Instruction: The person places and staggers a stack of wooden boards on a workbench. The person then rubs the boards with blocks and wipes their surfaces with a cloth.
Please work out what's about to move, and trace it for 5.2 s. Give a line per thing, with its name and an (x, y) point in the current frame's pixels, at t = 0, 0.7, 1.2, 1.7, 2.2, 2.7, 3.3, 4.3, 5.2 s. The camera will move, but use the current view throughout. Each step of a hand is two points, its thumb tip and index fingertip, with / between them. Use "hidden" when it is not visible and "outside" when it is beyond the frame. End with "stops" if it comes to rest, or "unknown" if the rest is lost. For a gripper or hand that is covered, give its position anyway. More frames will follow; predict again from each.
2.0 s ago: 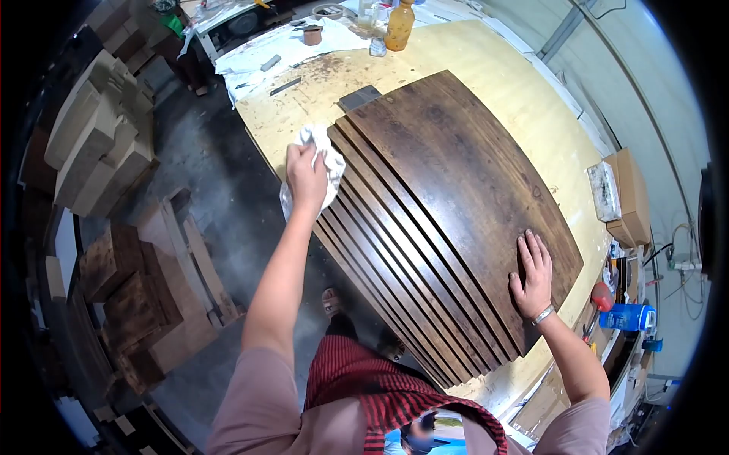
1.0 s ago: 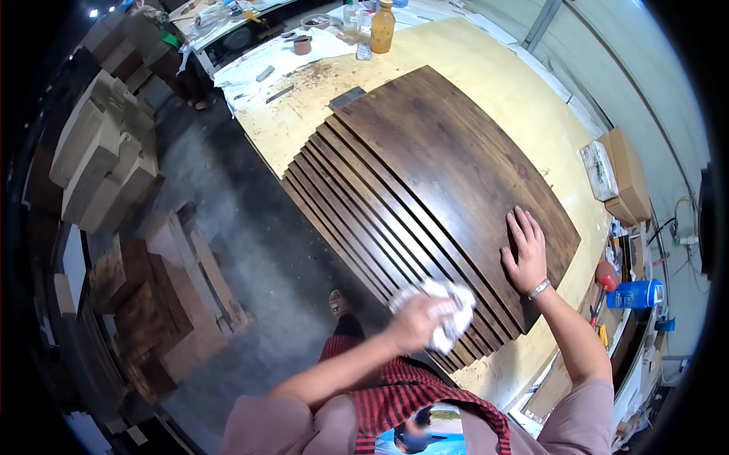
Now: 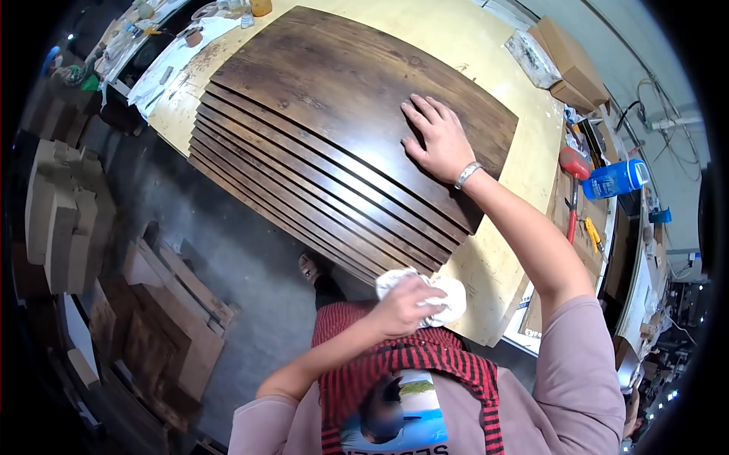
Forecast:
white wiping cloth: (426, 297) (422, 265) (387, 265) (335, 236) (194, 145) (195, 141) (174, 130) (373, 260) (328, 255)
left hand: (424, 297)/(436, 291) (421, 291)/(423, 288) (390, 282)/(395, 269) (339, 249)/(324, 230) (201, 149)/(193, 139) (211, 153)/(204, 143) (173, 131)/(174, 125) (289, 112)/(316, 98) (289, 112)/(317, 99)
right hand: (407, 140)/(408, 107) (406, 138)/(408, 104) (405, 138)/(406, 105) (409, 138)/(404, 104) (412, 141)/(398, 102) (413, 142)/(399, 101) (394, 144)/(390, 120) (366, 247)/(376, 262) (324, 255)/(333, 266)

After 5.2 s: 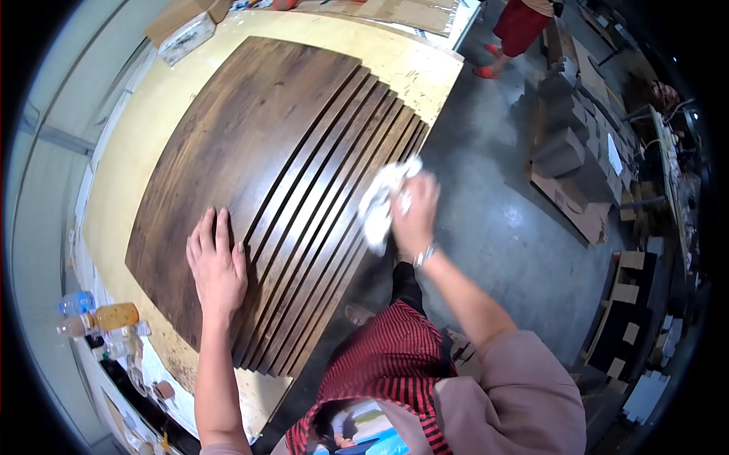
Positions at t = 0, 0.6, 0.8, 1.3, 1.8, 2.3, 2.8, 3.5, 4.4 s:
white wiping cloth: (386, 199) (319, 321) (271, 285) (257, 233) (294, 275) (239, 367) (240, 370) (229, 312) (237, 308)
left hand: (234, 246)/(221, 212) (341, 343)/(324, 316) (268, 288)/(259, 261) (284, 260)/(275, 234) (292, 284)/(282, 282) (227, 345)/(191, 350) (226, 348)/(195, 350) (250, 320)/(235, 310) (243, 303)/(218, 303)
right hand: (386, 204)/(397, 193) (326, 307)/(308, 306) (374, 203)/(366, 190) (346, 65)/(353, 61) (345, 67)/(353, 67) (347, 65)/(355, 67) (349, 66)/(359, 66) (353, 63)/(360, 66) (290, 131)/(285, 116)

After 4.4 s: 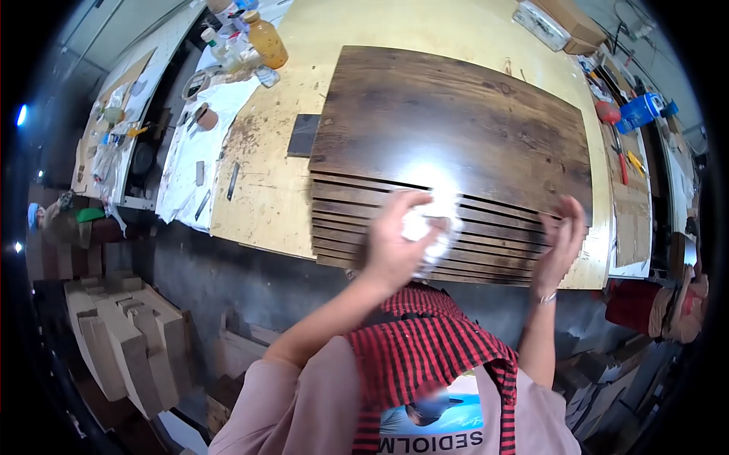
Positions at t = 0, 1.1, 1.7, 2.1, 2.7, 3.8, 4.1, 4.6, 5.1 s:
white wiping cloth: (432, 222) (506, 146) (499, 140) (500, 138) (499, 138) (496, 142) stops
small grey sanding block: (199, 173) (238, 180) (365, 209) (350, 206) (417, 237) (312, 217) (288, 223) (311, 258) (317, 269)
left hand: (440, 227)/(426, 200) (222, 176)/(228, 168) (364, 211)/(354, 194) (349, 206)/(338, 188) (403, 233)/(396, 217) (318, 224)/(303, 214) (292, 228)/(282, 219) (314, 265)/(302, 257) (320, 275)/(308, 269)
right hand: (563, 219)/(566, 203) (496, 153)/(484, 127) (488, 154)/(470, 137) stops

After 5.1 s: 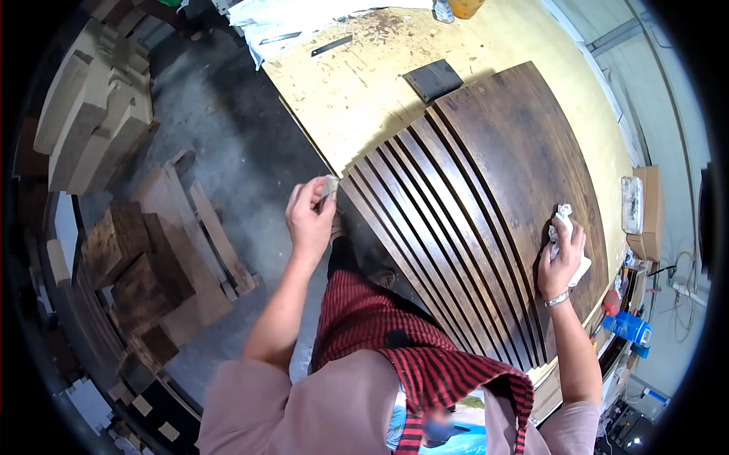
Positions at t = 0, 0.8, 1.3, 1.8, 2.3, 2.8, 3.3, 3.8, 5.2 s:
white wiping cloth: (568, 243) (575, 246) (527, 196) (414, 140) (403, 145) (549, 294) (512, 290) (378, 142) (392, 151)
small grey sanding block: (327, 188) (305, 22) (310, 21) (310, 21) (310, 21) (310, 21) (310, 21) hidden (416, 159)
left hand: (331, 197)/(326, 181) (316, 19)/(313, 6) (507, 221)/(547, 208) (417, 136)/(435, 104) (401, 127)/(424, 113) (538, 295)/(567, 287) (486, 304)/(517, 313) (372, 146)/(383, 135) (450, 125)/(453, 165)
right hand: (557, 250)/(557, 221) (560, 245)/(567, 220) (565, 213)/(586, 197) (566, 307)/(588, 309) (558, 350)/(547, 351) (560, 350)/(548, 350) (559, 351)/(548, 350) (555, 349)/(543, 350) (514, 186)/(507, 152)

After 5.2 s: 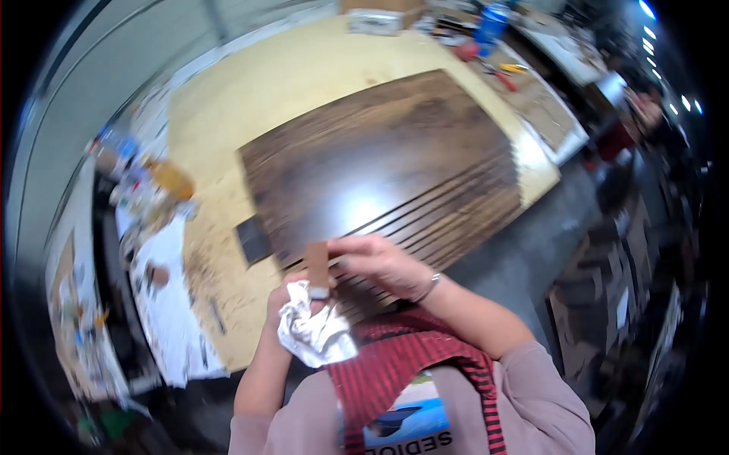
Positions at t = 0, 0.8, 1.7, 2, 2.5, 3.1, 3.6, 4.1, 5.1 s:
white wiping cloth: (313, 328) (369, 180) stops
small grey sanding block: (318, 270) (513, 171) (488, 188) (434, 229) (462, 190) (511, 157) (491, 174) (391, 247) (483, 219)
left hand: (296, 284)/(325, 281) (381, 159)/(381, 151) stops
right hand: (340, 262)/(316, 247) (514, 168)/(519, 163) (494, 183)/(498, 175) (462, 205)/(466, 192) (484, 169)/(487, 163) (508, 154)/(512, 151) (496, 169)/(501, 162) (442, 222)/(443, 207) (499, 211)/(503, 202)

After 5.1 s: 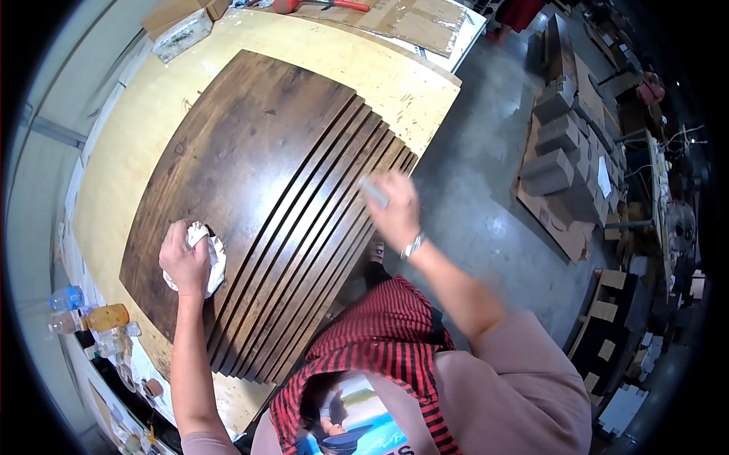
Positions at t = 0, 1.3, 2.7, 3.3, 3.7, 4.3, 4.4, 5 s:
white wiping cloth: (200, 259) (179, 265) (267, 173) (249, 282) (354, 99) (326, 130) (300, 173) (382, 138)
small grey sanding block: (374, 192) (191, 413) hidden hidden hidden hidden hidden hidden
left hand: (195, 235)/(189, 225) (194, 412)/(186, 414) (190, 261)/(174, 236) stops
right hand: (371, 196)/(370, 182) (220, 293)/(203, 274) (280, 185)/(276, 163) (266, 287)/(252, 271) (347, 119)/(356, 100) (331, 155)/(333, 127) (311, 195)/(306, 167) (388, 145)/(382, 129)

